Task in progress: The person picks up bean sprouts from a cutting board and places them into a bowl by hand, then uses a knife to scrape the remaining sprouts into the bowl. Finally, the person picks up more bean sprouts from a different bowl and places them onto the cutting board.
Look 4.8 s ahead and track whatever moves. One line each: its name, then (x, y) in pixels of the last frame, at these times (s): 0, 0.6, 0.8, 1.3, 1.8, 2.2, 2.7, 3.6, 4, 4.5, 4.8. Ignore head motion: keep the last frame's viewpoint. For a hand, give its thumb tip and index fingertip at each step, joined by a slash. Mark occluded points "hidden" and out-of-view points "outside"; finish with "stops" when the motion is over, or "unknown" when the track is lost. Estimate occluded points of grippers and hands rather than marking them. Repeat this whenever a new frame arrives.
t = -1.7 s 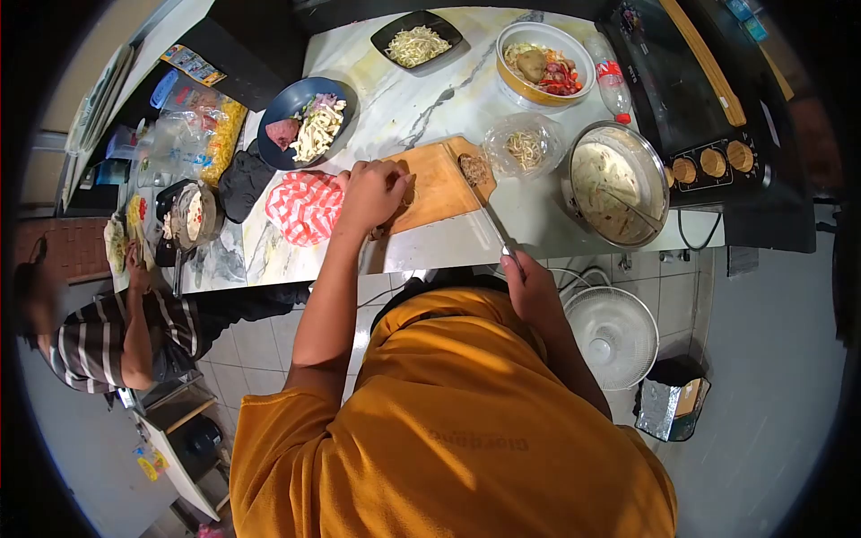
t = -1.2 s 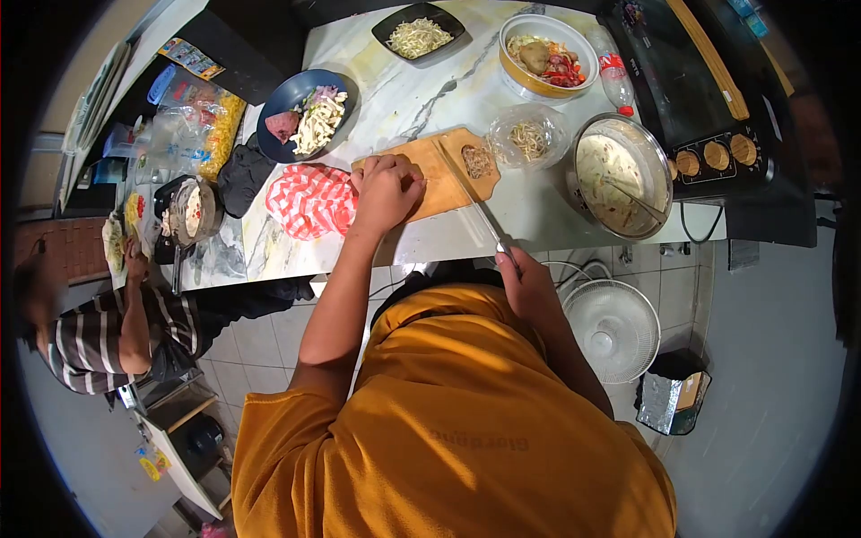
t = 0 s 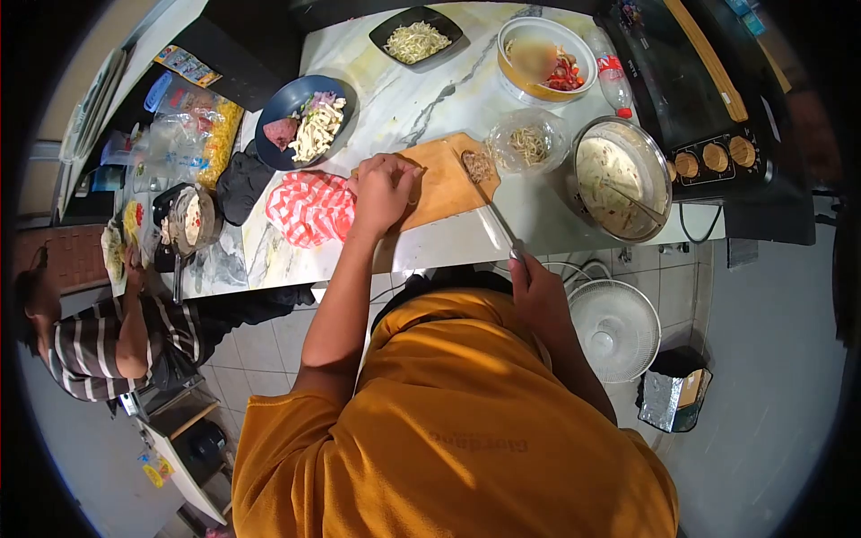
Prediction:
long kitchen knife: (494, 214) (507, 202) (505, 198) (473, 202) (473, 208) (479, 208) (483, 206) (491, 205) (475, 212) stops
bean sprout: (418, 168) (404, 30) (396, 44) hidden hidden hidden hidden hidden hidden hidden hidden
bean sprout: hidden hidden hidden hidden hidden hidden (375, 185) (433, 177) stops
left hand: (416, 173)/(411, 174) (400, 28)/(401, 27) (389, 44)/(387, 45) (373, 193)/(377, 183) (385, 200)/(385, 191) (382, 189)/(378, 184) (372, 188)/(369, 184) (430, 192)/(423, 171) (431, 185)/(428, 176) stops
right hand: (512, 263)/(514, 262) (521, 253)/(522, 252) (523, 249)/(522, 248) (494, 247)/(500, 259) (495, 255)/(498, 259) (498, 255)/(500, 259) (502, 254)/(503, 260) (508, 251)/(509, 257) (496, 257)/(498, 271) stops

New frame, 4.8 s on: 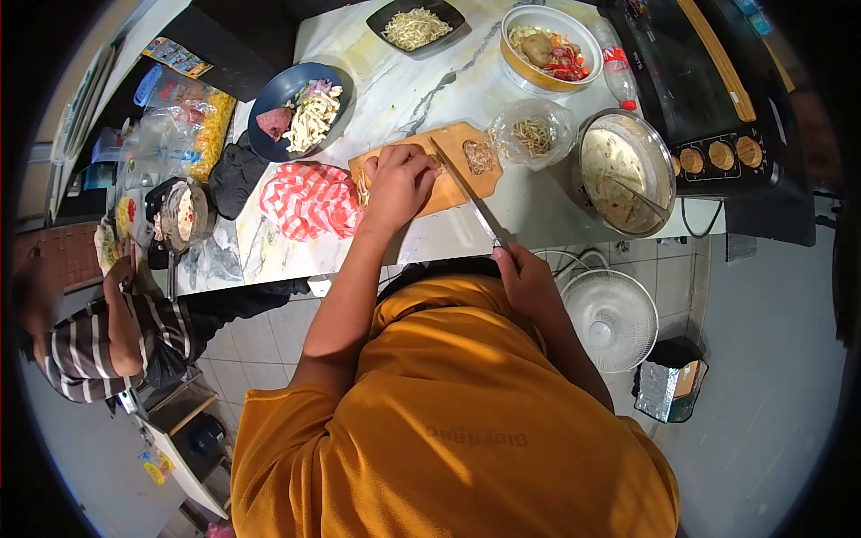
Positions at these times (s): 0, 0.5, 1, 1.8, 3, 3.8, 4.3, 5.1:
long kitchen knife: (475, 206) (483, 202) (500, 195) (486, 191) (504, 202) (502, 202) (498, 202) (485, 203)
bean sprout: (440, 169) (439, 170) (414, 79) hidden hidden hidden hidden hidden
bean sprout: hidden hidden hidden (389, 176) (442, 164) (442, 162) (442, 162) (429, 164)
left hand: (435, 175)/(433, 167) (435, 175)/(431, 167) (408, 83)/(405, 82) (385, 186)/(380, 177) (437, 167)/(436, 161) (437, 172)/(439, 157) (436, 176)/(435, 164) (439, 165)/(432, 164)
right hand: (498, 251)/(500, 260) (497, 252)/(501, 257) (516, 245)/(515, 250) (506, 235)/(507, 240) (521, 250)/(520, 242) (520, 248)/(518, 254) (516, 250)/(516, 258) (506, 249)/(510, 261)

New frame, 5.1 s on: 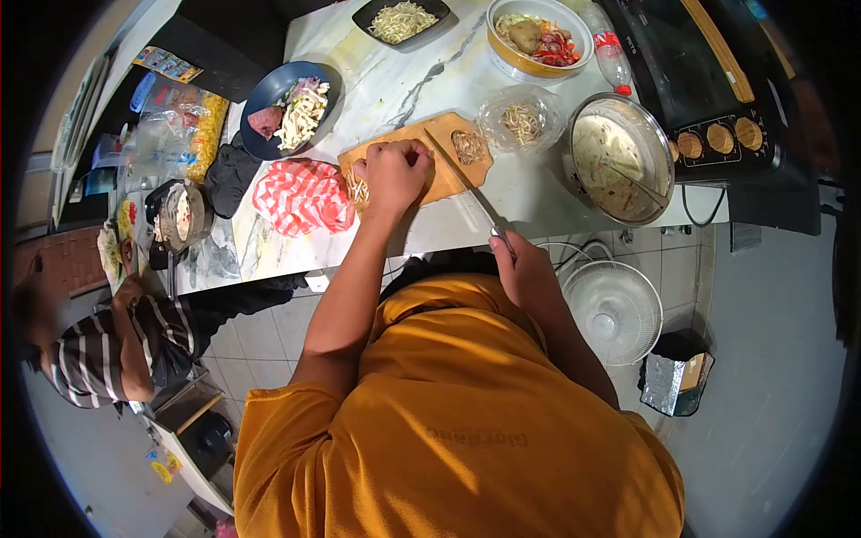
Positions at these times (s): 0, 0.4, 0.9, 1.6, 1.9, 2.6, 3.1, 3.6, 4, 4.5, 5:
long kitchen knife: (474, 194) (473, 191) (500, 194) (503, 186) (479, 175) (476, 172) (474, 185) (473, 189) (473, 187) (470, 187) (489, 178)
bean sprout: (418, 156) (418, 155) (417, 134) (385, 24) hidden hidden hidden hidden hidden hidden hidden
bean sprout: hidden hidden hidden hidden hidden (385, 158) (425, 153) (426, 154) (426, 154) (424, 157) (394, 71)
left hand: (428, 157)/(421, 156) (426, 155)/(423, 156) (418, 140)/(409, 141) (387, 26)/(378, 33) (371, 144)/(369, 142) (379, 163)/(375, 158) (422, 165)/(418, 158) (424, 164)/(422, 157) (423, 164)/(422, 158) (424, 163)/(421, 159) (390, 70)/(387, 74)
right hand: (496, 240)/(502, 252) (496, 235)/(504, 244) (517, 244)/(520, 253) (525, 233)/(524, 242) (508, 221)/(509, 231) (502, 219)/(507, 227) (504, 227)/(506, 241) (504, 231)/(506, 239) (504, 229)/(507, 236) (502, 231)/(507, 240) (518, 229)/(518, 235)

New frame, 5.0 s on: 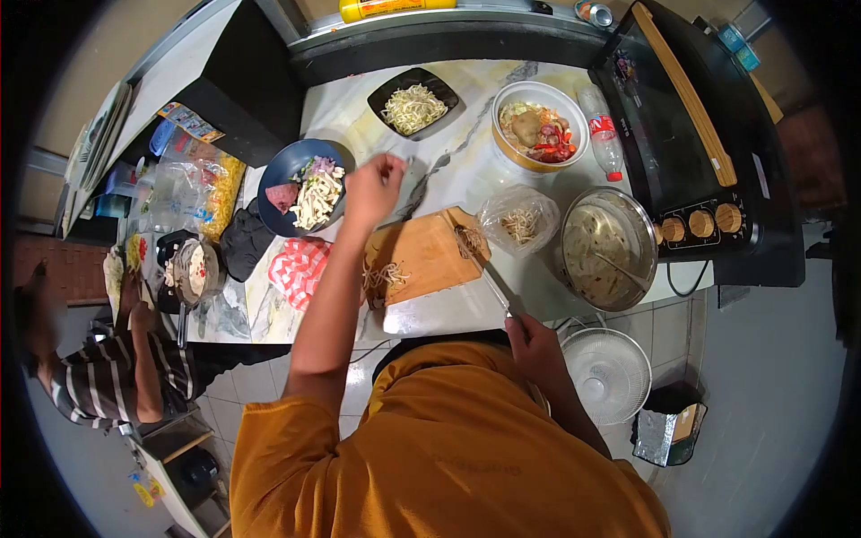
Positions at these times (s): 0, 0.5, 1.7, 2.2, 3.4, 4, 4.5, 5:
long kitchen knife: (487, 273) (494, 276) (466, 291) (468, 283) (474, 276) (465, 276) stops
bean sprout: (405, 165) (388, 114) hidden hidden hidden hidden hidden hidden
bean sprout: hidden hidden (380, 265) (374, 259) (407, 243) (407, 252) (416, 251) (416, 252)
left hand: (402, 165)/(399, 167) (388, 113)/(383, 117) (375, 272)/(370, 261) (370, 264)/(368, 254) (400, 253)/(397, 249) (409, 257)/(397, 254) (420, 255)/(415, 252) (424, 256)/(417, 251)
right hand: (510, 321)/(510, 324) (511, 322)/(510, 324) (488, 341)/(490, 343) (490, 327)/(492, 335) (497, 317)/(503, 329) (488, 316)/(495, 327) (484, 317)/(490, 329) (481, 320)/(490, 329)

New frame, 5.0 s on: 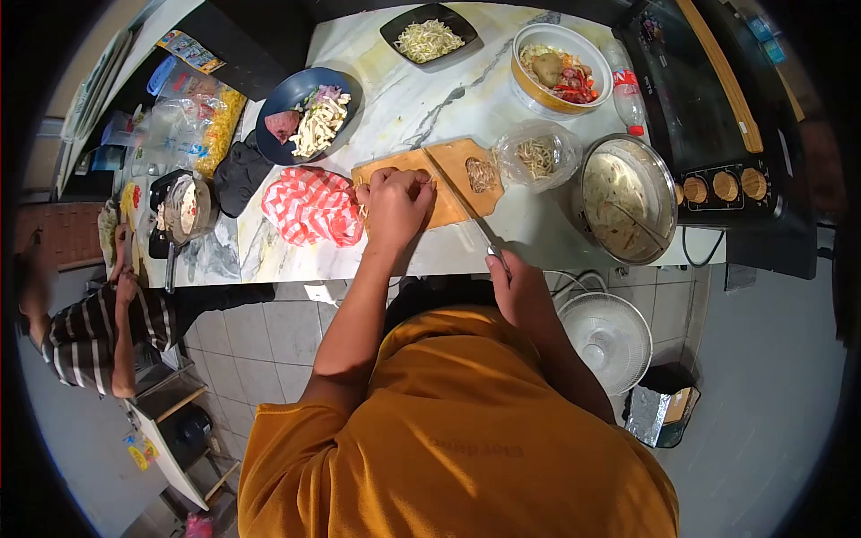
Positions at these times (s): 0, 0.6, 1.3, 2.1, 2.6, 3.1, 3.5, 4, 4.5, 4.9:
long kitchen knife: (471, 213) (473, 212) (505, 219) (507, 189) (470, 182) (476, 195) (484, 207) (482, 201) (471, 212) (471, 215)
bean sprout: (424, 183) (429, 181) (423, 165) hidden hidden hidden hidden hidden hidden hidden
bean sprout: hidden hidden hidden hidden hidden hidden (365, 184) (419, 173) (430, 181) (432, 182)
left hand: (432, 188)/(424, 183) (426, 187)/(421, 180) (418, 174)/(413, 168) (382, 76)/(378, 70) (367, 196)/(364, 180) (362, 189)/(364, 184) (364, 191)/(364, 184) (404, 179)/(399, 176) (428, 185)/(419, 187) (431, 189)/(421, 190)
right hand: (491, 258)/(499, 270) (495, 257)/(505, 268) (521, 270)/(521, 267) (527, 238)/(525, 242) (498, 228)/(500, 231) (503, 246)/(506, 247) (509, 257)/(509, 257) (505, 252)/(508, 260) (494, 261)/(498, 269) (493, 261)/(501, 274)

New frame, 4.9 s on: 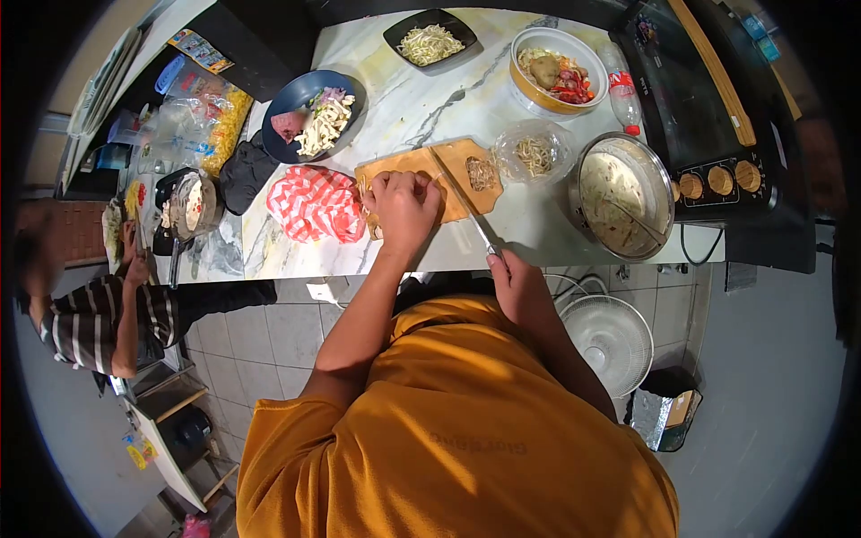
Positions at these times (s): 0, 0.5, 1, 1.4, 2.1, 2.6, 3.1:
long kitchen knife: (471, 211) (470, 207) (506, 210) (516, 196) (466, 185) (470, 192) (486, 199)
bean sprout: (433, 180) (432, 179) (412, 130) (414, 33) hidden hidden hidden
bean sprout: hidden hidden hidden hidden (378, 178) (390, 176) (425, 177)
left hand: (432, 187)/(422, 188) (430, 187)/(421, 188) (409, 131)/(402, 134) (415, 33)/(400, 39) (374, 186)/(374, 178) (384, 182)/(382, 180) (420, 175)/(424, 170)
right hand: (493, 256)/(500, 269) (492, 252)/(501, 263) (524, 262)/(527, 272) (535, 250)/(531, 251) (497, 230)/(505, 244) (498, 239)/(503, 250) (507, 247)/(509, 256)

